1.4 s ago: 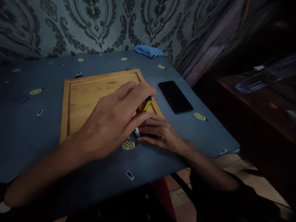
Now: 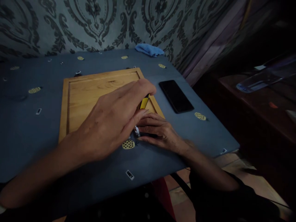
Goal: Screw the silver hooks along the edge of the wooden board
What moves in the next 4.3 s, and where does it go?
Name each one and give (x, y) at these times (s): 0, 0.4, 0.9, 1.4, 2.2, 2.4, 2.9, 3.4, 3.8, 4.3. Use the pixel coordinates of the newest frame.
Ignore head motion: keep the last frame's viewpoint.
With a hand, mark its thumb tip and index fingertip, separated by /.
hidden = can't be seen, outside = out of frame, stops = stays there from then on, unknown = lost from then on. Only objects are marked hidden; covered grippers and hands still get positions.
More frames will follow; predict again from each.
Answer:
yellow and black screwdriver: (143, 106) (143, 106) (143, 108) (146, 108) (142, 108) (143, 109) (141, 109) (139, 101) (142, 106) (144, 108)
left hand: (142, 106)/(153, 98) (142, 107)/(155, 97) (143, 108)/(154, 98) (145, 108)/(155, 100) (140, 109)/(154, 99) (147, 110)/(154, 101) (142, 110)/(152, 101) (146, 102)/(149, 90) (145, 108)/(151, 100) (147, 111)/(154, 104)

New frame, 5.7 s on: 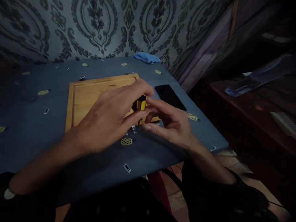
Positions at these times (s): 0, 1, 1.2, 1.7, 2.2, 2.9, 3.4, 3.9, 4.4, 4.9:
yellow and black screwdriver: (141, 106) (155, 105) (156, 104) (154, 105) (150, 106) (148, 106) (143, 106) (138, 105) (143, 105) (145, 107)
left hand: (147, 109)/(152, 102) (141, 137)/(129, 126) (137, 134)/(129, 126) stops
right hand: (143, 125)/(138, 99) (152, 105)/(153, 95) (151, 106)/(153, 96) (150, 108)/(152, 97) (146, 108)/(147, 97) (139, 109)/(143, 105) (134, 107)/(134, 102) (133, 104)/(134, 100) (144, 104)/(137, 92) (142, 108)/(144, 102)

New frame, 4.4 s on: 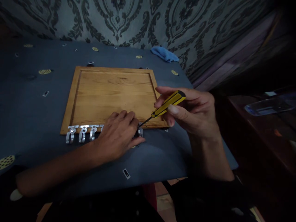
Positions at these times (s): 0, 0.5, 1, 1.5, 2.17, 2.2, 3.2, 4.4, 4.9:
yellow and black screwdriver: (164, 109) (166, 112) (166, 110) (170, 106) (166, 108) stops
right hand: (167, 108)/(159, 90) (164, 112)/(165, 105) (158, 116)/(161, 108) (166, 103)/(171, 104) (158, 107)/(166, 109) (157, 108)/(166, 109) (160, 105)/(163, 107) (161, 110)/(157, 104) (163, 109)/(157, 101)

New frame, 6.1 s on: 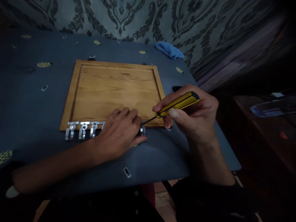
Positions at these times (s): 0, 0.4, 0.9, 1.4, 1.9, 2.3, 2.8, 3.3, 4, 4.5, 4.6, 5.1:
yellow and black screwdriver: (173, 107) (170, 108) (181, 101) (171, 105) (169, 108) (168, 107) (171, 106) (173, 104) (177, 107) (175, 108) (175, 107) (172, 112)
right hand: (165, 109)/(166, 107) (154, 114)/(161, 108) (173, 96)/(173, 101) (156, 108)/(163, 108) (158, 115)/(158, 111) (149, 110)/(160, 112) (161, 104)/(162, 109) (165, 101)/(163, 107) (169, 100)/(167, 106) (166, 102)/(163, 109) (164, 102)/(162, 109) (164, 119)/(156, 115)

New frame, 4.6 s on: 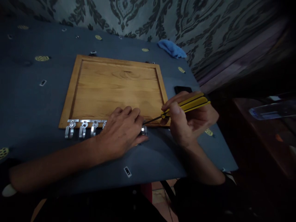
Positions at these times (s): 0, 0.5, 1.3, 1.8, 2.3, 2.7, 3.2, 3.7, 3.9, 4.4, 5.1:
yellow and black screwdriver: (179, 108) (177, 113) (182, 116) (180, 118) (181, 116) (189, 119) (182, 118) (176, 112) (176, 115) (174, 115) (196, 117)
right hand: (169, 102)/(165, 109) (168, 120)/(160, 116) (174, 120)/(168, 114) (167, 118)/(164, 117) (168, 115)/(168, 115) (184, 116)/(175, 114) (175, 118)/(169, 115) (164, 117)/(159, 116) (160, 120)/(160, 127) (157, 114)/(159, 116) (176, 114)/(174, 117)

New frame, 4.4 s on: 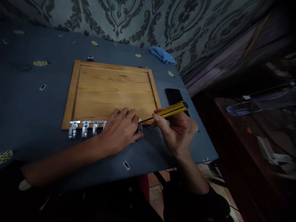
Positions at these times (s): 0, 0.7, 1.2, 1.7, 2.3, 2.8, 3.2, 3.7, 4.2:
yellow and black screwdriver: (165, 113) (180, 115) (169, 117) (162, 125) (163, 115) (163, 114) (162, 112) (172, 113) (168, 113)
right hand: (151, 114)/(152, 115) (165, 113)/(164, 116) (156, 115)/(156, 118) (148, 123)/(150, 124) (150, 116)/(149, 113) (149, 116)/(149, 119) (148, 113)/(151, 117) (161, 112)/(160, 111) (155, 114)/(155, 113)

